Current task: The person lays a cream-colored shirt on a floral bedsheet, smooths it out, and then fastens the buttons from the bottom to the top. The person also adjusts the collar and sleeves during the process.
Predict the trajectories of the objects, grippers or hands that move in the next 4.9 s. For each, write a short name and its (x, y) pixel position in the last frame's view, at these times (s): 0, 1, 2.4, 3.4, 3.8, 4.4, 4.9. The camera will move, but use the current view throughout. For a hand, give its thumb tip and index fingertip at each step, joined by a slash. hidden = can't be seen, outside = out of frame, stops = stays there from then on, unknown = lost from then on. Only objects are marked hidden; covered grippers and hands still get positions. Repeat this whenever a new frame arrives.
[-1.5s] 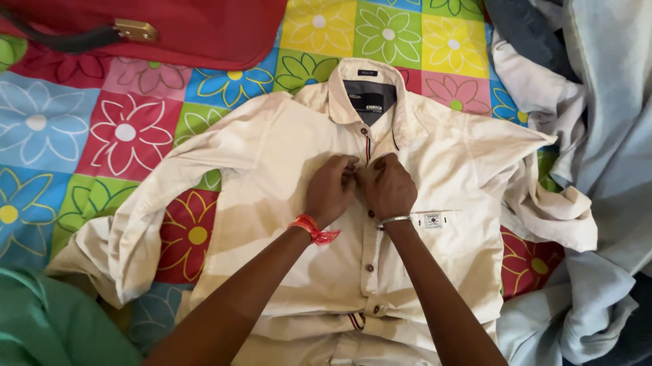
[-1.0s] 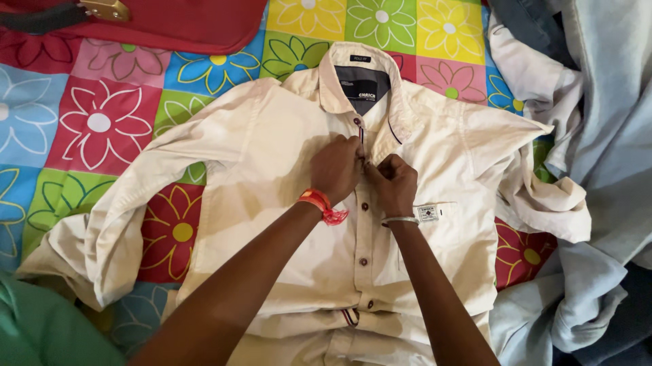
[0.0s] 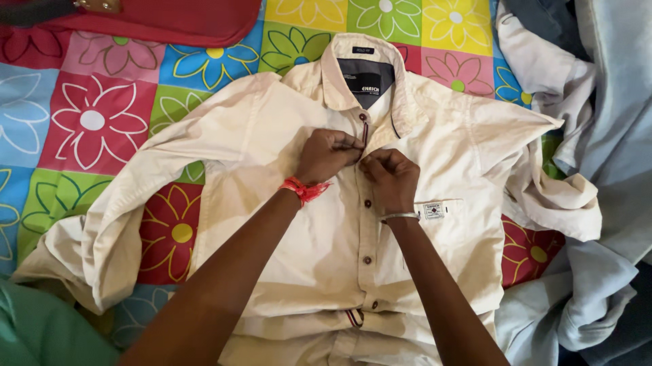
left hand: (360, 153)/(361, 150) (358, 148)/(352, 138) (369, 114)/(364, 111) (381, 132)/(384, 127) (381, 130)/(385, 124) (367, 139)/(365, 138) (367, 141)/(364, 130)
right hand: (369, 160)/(368, 160) (371, 155)/(368, 152) (386, 144)/(394, 147) (390, 137)/(393, 134) (399, 138)/(393, 136) (371, 148)/(379, 145) (378, 149)/(377, 139)

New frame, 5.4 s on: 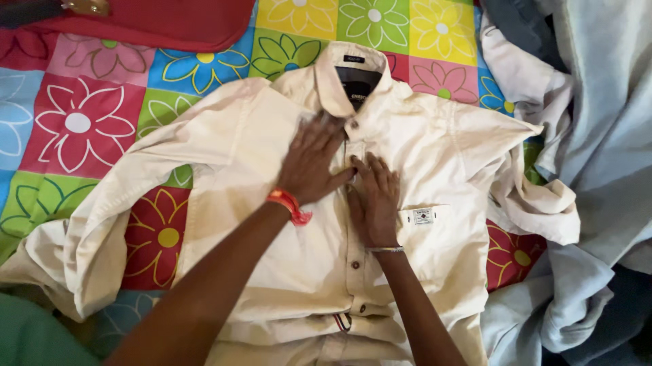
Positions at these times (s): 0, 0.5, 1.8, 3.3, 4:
cream long-sleeved button-up shirt: (338, 236) (336, 233) (335, 232) (334, 210) (362, 105)
left hand: (355, 172)/(349, 120) (327, 135)/(303, 83) (363, 105)/(372, 98) (274, 112)/(268, 111) (294, 134)/(289, 99)
right hand: (349, 189)/(356, 159) (349, 187)/(359, 157) (348, 188)/(356, 160) (430, 168)/(438, 166) (383, 167)/(403, 133)

